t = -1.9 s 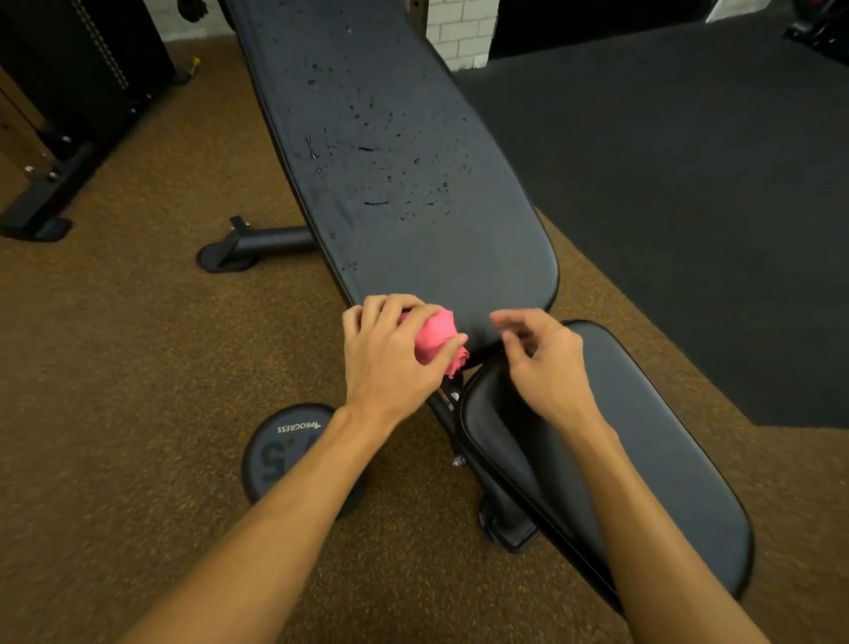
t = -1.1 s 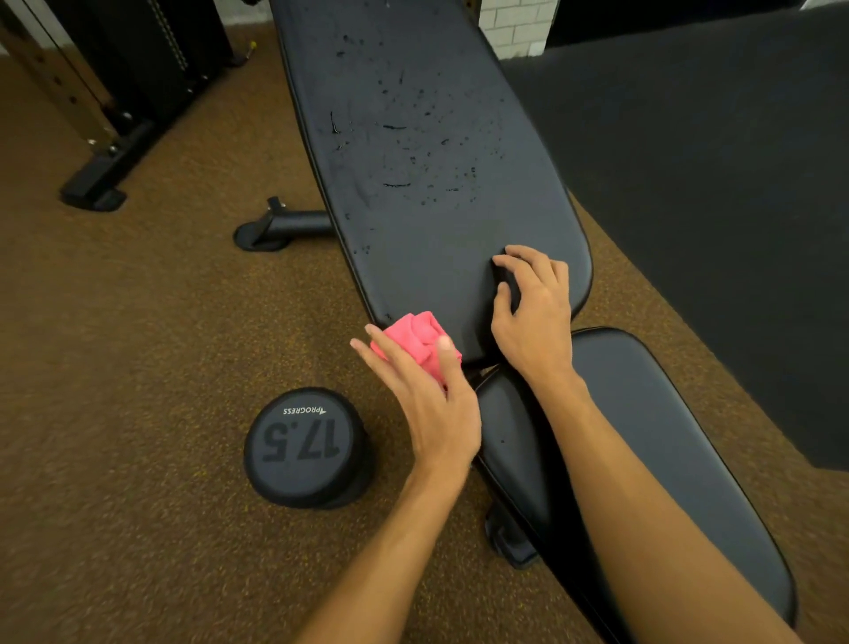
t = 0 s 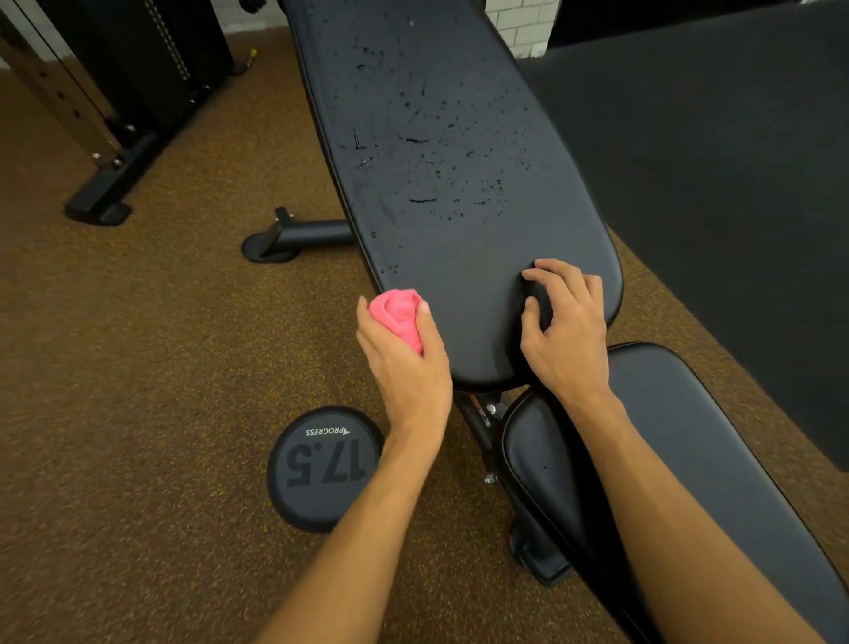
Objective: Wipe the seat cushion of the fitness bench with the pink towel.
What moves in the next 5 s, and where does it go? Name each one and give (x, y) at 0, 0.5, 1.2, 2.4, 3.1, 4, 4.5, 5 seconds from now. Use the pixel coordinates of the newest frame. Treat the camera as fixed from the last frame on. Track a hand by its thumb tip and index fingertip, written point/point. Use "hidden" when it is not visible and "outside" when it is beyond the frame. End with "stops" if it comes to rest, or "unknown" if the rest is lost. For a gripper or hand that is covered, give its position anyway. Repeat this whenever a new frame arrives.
pink towel: (399, 319) (384, 312) (358, 263) (377, 265) (349, 232) (335, 196) (333, 183) (387, 243)
left hand: (423, 305)/(364, 296) (390, 294)/(372, 301) (362, 249)/(349, 251) (400, 266)/(340, 248) (367, 221)/(339, 218) (348, 185)/(334, 190) (348, 173)/(328, 174) (402, 266)/(361, 212)
right hand: (536, 299)/(531, 274) (521, 287)/(526, 265) (502, 272)/(510, 233) stops

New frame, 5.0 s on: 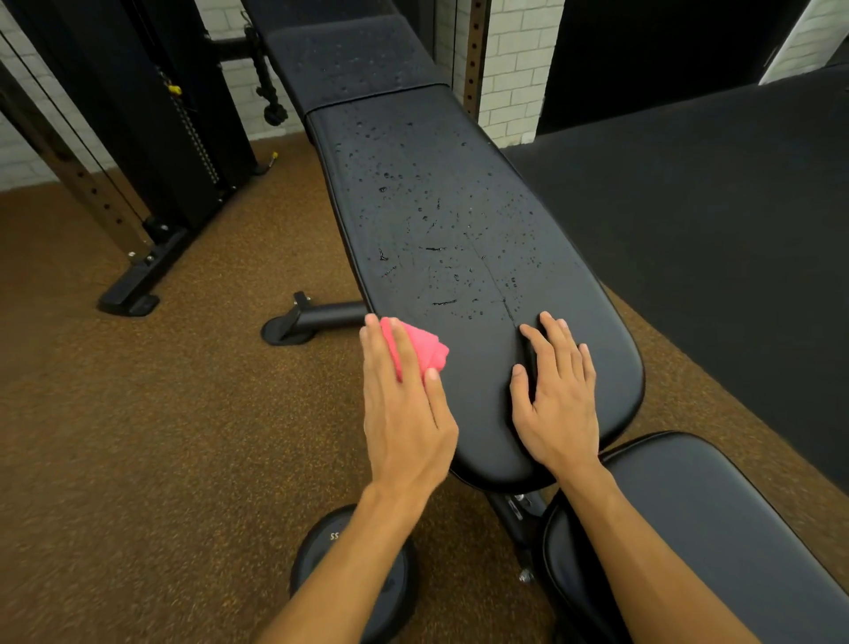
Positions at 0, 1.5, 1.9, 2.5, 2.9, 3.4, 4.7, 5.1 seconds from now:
pink towel: (414, 349) (542, 328) (510, 343) (496, 304) (514, 291) (491, 281) (516, 259) (551, 249)
left hand: (429, 370)/(389, 322) (405, 281)/(366, 247) (407, 281)/(369, 247) (401, 271)/(371, 235) (399, 270)/(372, 236) (391, 270)/(371, 235) (412, 243)/(395, 208) (413, 241)/(398, 209)
right hand: (523, 366)/(529, 327) (548, 351)/(563, 301) (536, 377)/(519, 322) (486, 309)/(505, 270) (511, 300)/(516, 265) (488, 291)/(488, 254) (516, 273)/(510, 238) (549, 259)/(548, 226)

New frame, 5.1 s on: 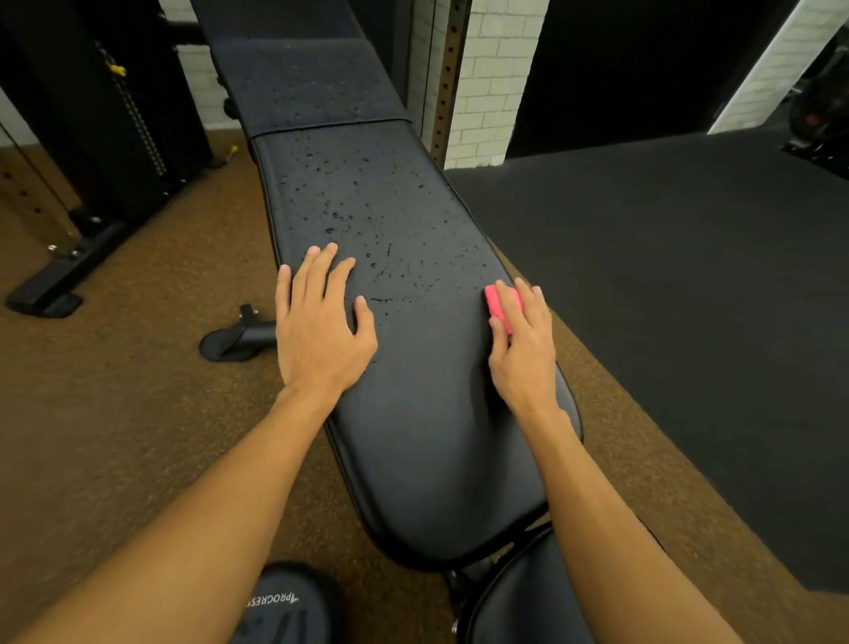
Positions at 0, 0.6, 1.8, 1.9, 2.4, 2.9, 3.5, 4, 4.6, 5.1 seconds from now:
pink towel: (501, 307) (469, 299) (489, 296) (482, 278) (471, 276) (444, 278) (404, 300) (397, 317) (401, 342) (361, 328)
left hand: (357, 293)/(343, 256) (355, 294)/(343, 256) (355, 294)/(341, 255) (355, 294)/(341, 255) (353, 293)/(342, 257) (342, 294)/(331, 256) (338, 294)/(329, 256) (334, 296)/(330, 257) (323, 298)/(330, 262) (307, 285)/(289, 246)
right hand: (499, 317)/(500, 283) (473, 311)/(464, 276) (492, 308)/(487, 273) (482, 286)/(482, 254) (472, 285)/(466, 252) (442, 287)/(437, 253) (412, 316)/(394, 282) (405, 331)/(388, 298) (408, 357)/(394, 322) (360, 346)/(351, 306)

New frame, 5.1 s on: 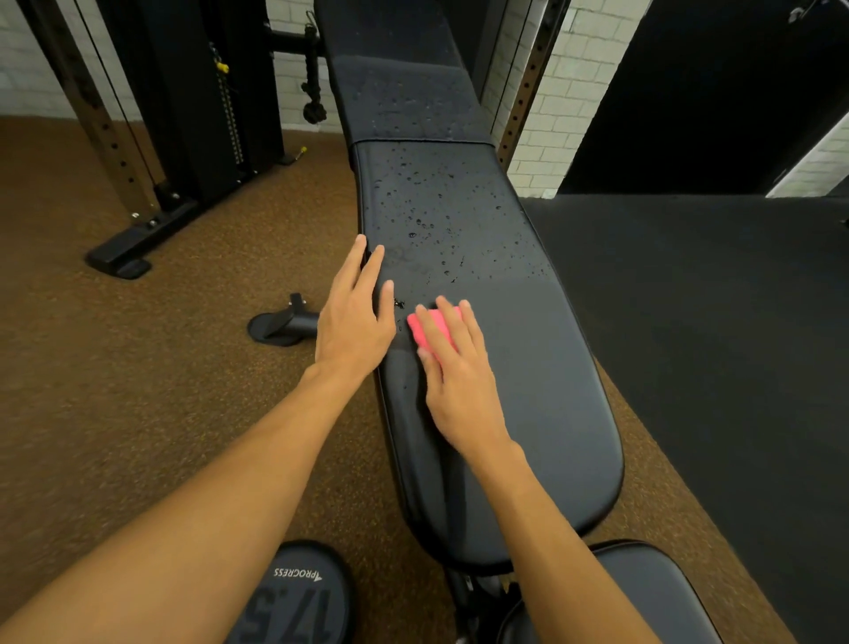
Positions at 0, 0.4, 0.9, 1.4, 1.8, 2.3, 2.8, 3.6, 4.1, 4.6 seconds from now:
pink towel: (431, 328) (442, 338) (444, 306) (430, 299) (432, 299) (421, 297) (398, 369) (380, 323) (393, 321) (400, 330)
left hand: (389, 280)/(378, 243) (389, 289)/(375, 256) (386, 290)/(375, 255) (376, 289)/(365, 256) (371, 294)/(366, 258) (369, 296)/(368, 258) (366, 297)/(366, 258) (345, 296)/(356, 268) (369, 301)/(369, 291) (424, 309)/(356, 275)
right hand: (428, 344)/(425, 306) (441, 353)/(437, 316) (443, 319)/(443, 285) (430, 313)/(427, 276) (432, 312)/(430, 277) (424, 315)/(417, 276) (401, 385)/(390, 346) (384, 342)/(377, 303) (404, 349)/(418, 308) (469, 341)/(471, 314)

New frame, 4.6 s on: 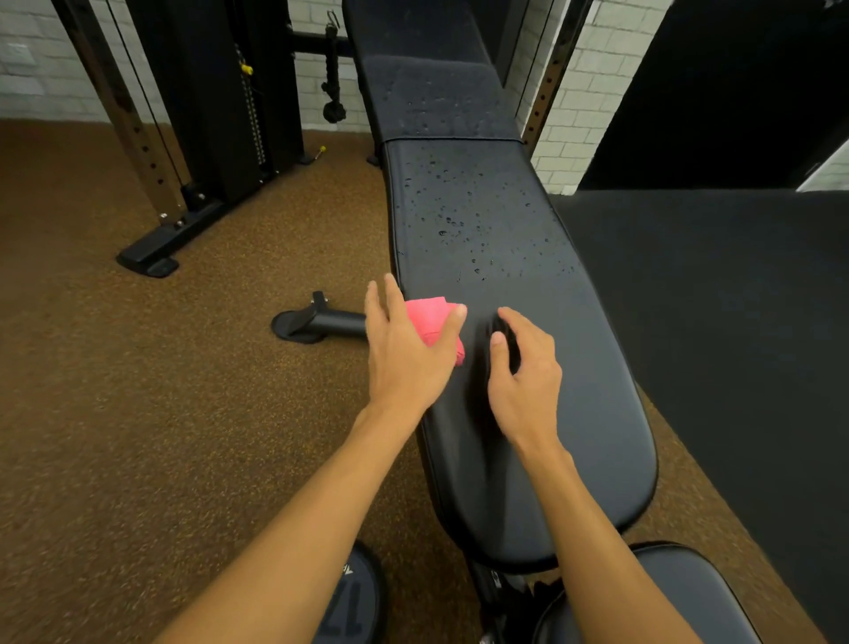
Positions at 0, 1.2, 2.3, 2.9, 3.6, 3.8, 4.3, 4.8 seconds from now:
pink towel: (432, 328) (407, 367) (396, 287) (397, 282) (399, 228) (410, 243) (426, 276) (436, 267)
left hand: (458, 308)/(389, 273) (404, 347)/(395, 345) (400, 273)/(380, 270) (404, 272)/(382, 265) (411, 226)/(380, 219) (420, 246)/(380, 222) (434, 276)/(421, 237) (444, 263)/(436, 233)

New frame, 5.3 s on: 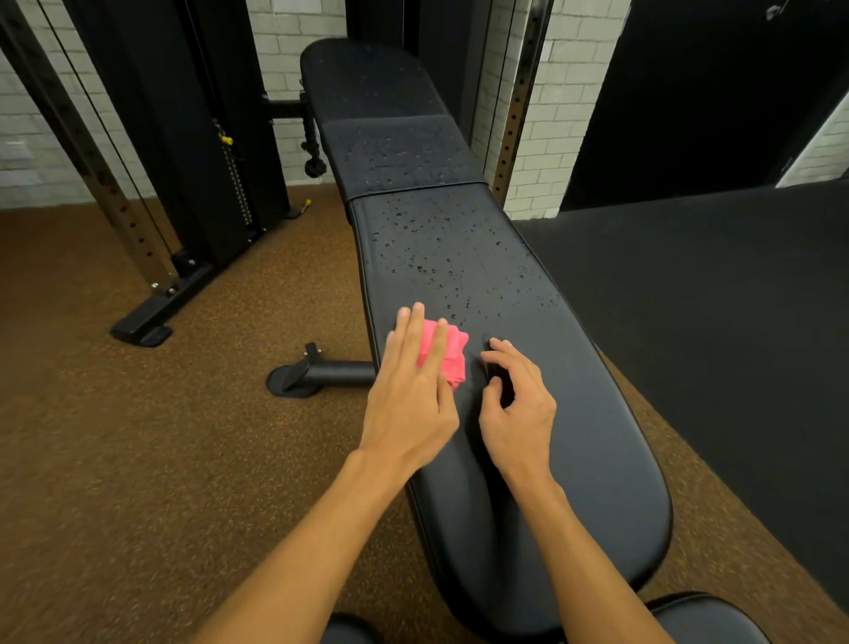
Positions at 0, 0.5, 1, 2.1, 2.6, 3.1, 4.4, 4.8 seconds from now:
pink towel: (440, 352) (426, 363) (473, 337) (447, 341) (451, 330) (452, 314) (450, 269) (451, 279)
left hand: (435, 374)/(437, 315) (362, 311)/(360, 285) (375, 278)/(351, 253) (377, 277)/(352, 252) (377, 277)/(352, 251) (377, 276)/(352, 251) (375, 277)/(351, 251) (367, 280)/(350, 253)
right hand: (499, 386)/(485, 357) (407, 372)/(422, 338) (466, 344)/(473, 309) (458, 354)/(454, 314) (462, 342)/(453, 304) (462, 326)/(454, 288) (451, 279)/(453, 252) (454, 289)/(454, 261)

